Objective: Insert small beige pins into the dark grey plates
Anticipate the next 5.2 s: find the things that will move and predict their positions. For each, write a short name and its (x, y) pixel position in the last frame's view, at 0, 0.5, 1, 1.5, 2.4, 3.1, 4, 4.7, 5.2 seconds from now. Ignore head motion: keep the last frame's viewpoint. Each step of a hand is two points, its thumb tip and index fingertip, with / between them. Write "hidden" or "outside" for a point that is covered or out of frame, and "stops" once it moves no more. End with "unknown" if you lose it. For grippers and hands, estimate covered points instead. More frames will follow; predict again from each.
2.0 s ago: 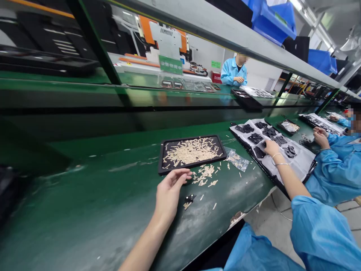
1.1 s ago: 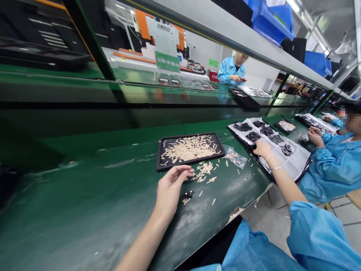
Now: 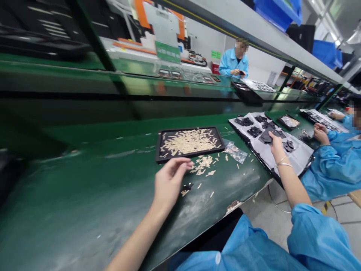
stack of dark grey plates: (267, 135) (152, 189) (135, 206) stops
small black and gold insert: hidden hidden hidden hidden (192, 189) (200, 178) (199, 176) (201, 175) (197, 173)
left hand: (189, 163)/(192, 162) (232, 208)/(225, 206) (230, 202)/(224, 204) (226, 202)/(219, 211) (183, 165)/(186, 170) (201, 181)/(202, 179) (200, 174)/(198, 179) (203, 180)/(197, 184) (197, 173)/(198, 179)
right hand: (267, 128)/(267, 128) (135, 193)/(140, 187) (191, 161)/(188, 159) (197, 177)/(196, 179) (188, 196)/(200, 193) (199, 178)/(203, 181) (199, 180)/(201, 181) (199, 175)/(204, 172) (199, 173)/(198, 175)

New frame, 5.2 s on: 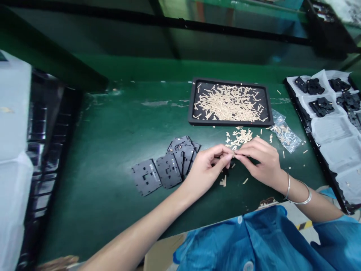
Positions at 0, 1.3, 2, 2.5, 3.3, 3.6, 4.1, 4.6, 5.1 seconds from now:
single dark grey plate: (169, 170) (169, 170) (169, 170) (169, 170) (169, 170) (169, 170) (169, 170) (169, 170) (157, 175)
small black and gold insert: (234, 154) (236, 150) (236, 151) (234, 152) (235, 160) (235, 163) (239, 163) (240, 170) (246, 164)
left hand: (233, 155)/(233, 162) (237, 153)/(236, 162) (235, 155)/(235, 163) (232, 154)/(235, 162) (238, 157)/(228, 169) (239, 161)/(229, 173) (242, 170)/(235, 166) (247, 176)/(235, 170) (179, 184)/(167, 157)
right hand: (236, 155)/(234, 157) (241, 153)/(235, 155) (240, 150)/(239, 155) (236, 155)/(235, 156) (238, 163)/(239, 167) (239, 163)/(238, 168) (236, 163)/(240, 164) (237, 177)/(241, 172) (244, 165)/(248, 164)

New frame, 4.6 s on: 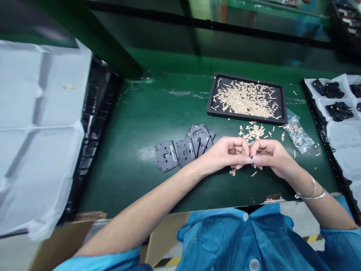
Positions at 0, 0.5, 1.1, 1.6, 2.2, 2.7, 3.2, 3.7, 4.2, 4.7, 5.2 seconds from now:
single dark grey plate: (186, 151) (177, 155) (237, 132) (241, 140) stops
small black and gold insert: (252, 158) (258, 154) (255, 166) (257, 144) (250, 148) stops
left hand: (259, 163)/(247, 159) (194, 166)/(186, 141) (247, 129)/(231, 132) (252, 141)/(241, 133) (248, 139)/(235, 135) (250, 141)/(236, 136) (251, 141)/(236, 137) (250, 143)/(235, 136) stops
right hand: (249, 163)/(253, 161) (257, 154)/(260, 155) (254, 169)/(258, 163) (254, 145)/(260, 146) (253, 151)/(257, 154) (252, 152)/(256, 155) (250, 151)/(254, 153) (247, 151)/(253, 152) stops

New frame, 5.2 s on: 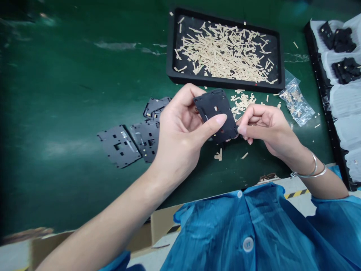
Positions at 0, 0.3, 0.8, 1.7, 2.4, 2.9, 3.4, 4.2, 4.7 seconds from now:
single dark grey plate: (217, 117) (216, 118) (217, 119) (215, 114) (215, 113) (218, 113) (221, 113) (224, 117) (220, 114)
left hand: (237, 121)/(211, 110) (236, 121)/(210, 110) (235, 124)/(210, 111) (231, 118)/(205, 102) (230, 112)/(209, 104) (232, 113)/(212, 104) (234, 117)/(210, 107) (236, 124)/(214, 111) (239, 119)/(211, 110)
right hand: (233, 133)/(243, 132) (234, 133)/(244, 131) (236, 134)/(245, 133) (232, 119)/(240, 123) (233, 123)/(241, 123) (233, 127)/(240, 128) (236, 129)/(244, 129) (238, 147)/(246, 137) (236, 128)/(244, 129)

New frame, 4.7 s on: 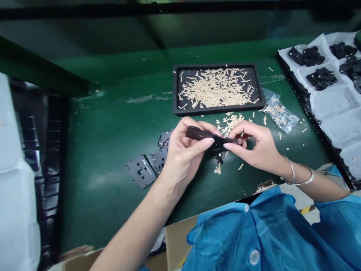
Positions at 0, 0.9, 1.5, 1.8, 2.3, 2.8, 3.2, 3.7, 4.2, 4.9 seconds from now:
single dark grey plate: (208, 138) (214, 145) (218, 143) (219, 142) (223, 138) (216, 152) (219, 152) (217, 153) (224, 134) (217, 51)
left hand: (219, 140)/(201, 136) (229, 147)/(231, 131) (231, 149)/(230, 128) (232, 148)/(229, 126) (223, 142)/(227, 123) (223, 142)/(234, 139) (228, 151)/(228, 148) (222, 135)/(224, 144) (218, 129)/(225, 123) (203, 124)/(201, 110)
right hand: (223, 145)/(229, 145) (228, 141)/(233, 141) (229, 138)/(234, 142) (229, 138)/(234, 142) (229, 136)/(223, 127) (226, 143)/(228, 153) (223, 152)/(222, 160) (221, 143)/(233, 143) (232, 126)/(238, 127) (247, 76)/(243, 74)

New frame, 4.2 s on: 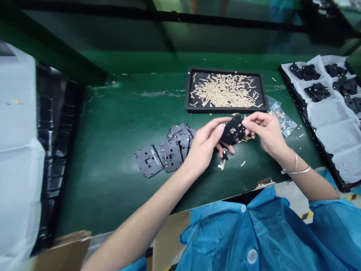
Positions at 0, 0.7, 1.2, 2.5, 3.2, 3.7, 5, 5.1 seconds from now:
single dark grey plate: (233, 130) (232, 61) stops
small black insert with beige backing: hidden (223, 157) (224, 154) (230, 131) (229, 135) (230, 135) (241, 126) (241, 127)
left hand: (229, 125)/(233, 122) (213, 120)/(212, 108) (215, 120)/(215, 110) (237, 134)/(231, 132) (233, 133)/(231, 137) (235, 135)/(231, 137) (237, 148)/(225, 162) (239, 151)/(232, 162)
right hand: (240, 123)/(245, 126) (254, 84)/(250, 82) (228, 153)/(227, 154) (231, 131)/(234, 135) (227, 132)/(235, 138) (229, 131)/(236, 134) (242, 122)/(246, 128) (241, 123)/(245, 128)

